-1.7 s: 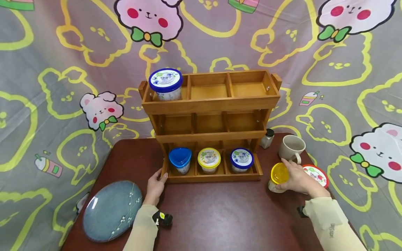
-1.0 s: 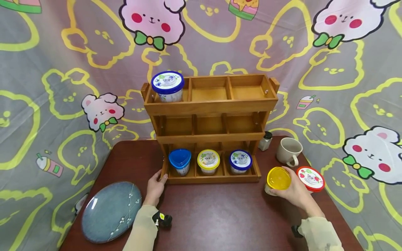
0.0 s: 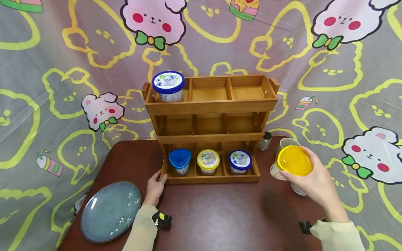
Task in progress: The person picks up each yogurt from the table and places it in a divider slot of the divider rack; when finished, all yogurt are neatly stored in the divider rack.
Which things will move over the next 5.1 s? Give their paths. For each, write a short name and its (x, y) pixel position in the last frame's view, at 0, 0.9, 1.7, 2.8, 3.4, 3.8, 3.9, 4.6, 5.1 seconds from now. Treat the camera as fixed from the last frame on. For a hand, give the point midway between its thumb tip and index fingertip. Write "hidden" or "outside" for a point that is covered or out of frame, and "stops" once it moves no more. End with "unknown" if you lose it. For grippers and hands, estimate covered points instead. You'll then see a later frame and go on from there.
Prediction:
yogurt cup with translucent yellow lid: (292, 162) (273, 92) (216, 67) (210, 81) stops
right hand: (293, 159) (273, 86) (213, 54) (208, 72) (222, 56) (263, 60) (282, 70) (327, 161) (319, 181)

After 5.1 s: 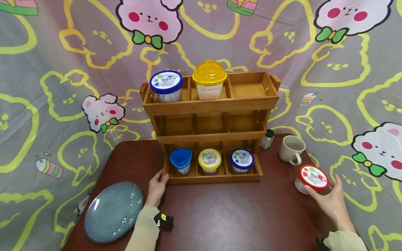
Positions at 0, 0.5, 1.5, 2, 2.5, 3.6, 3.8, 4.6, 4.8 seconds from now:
strawberry yogurt tub with red lid: (312, 179) (311, 179) (309, 181) (310, 195) (284, 210) (232, 218) (233, 215) (250, 171) (257, 157)
right hand: (324, 180) (319, 176) (314, 177) (316, 190) (287, 203) (233, 219) (234, 214) (257, 167) (262, 153)

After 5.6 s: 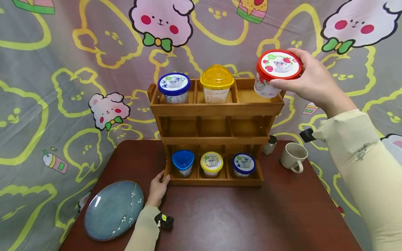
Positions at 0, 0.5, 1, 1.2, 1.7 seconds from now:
strawberry yogurt tub with red lid: (276, 72) (262, 83) (262, 87) stops
right hand: (280, 65) (265, 77) stops

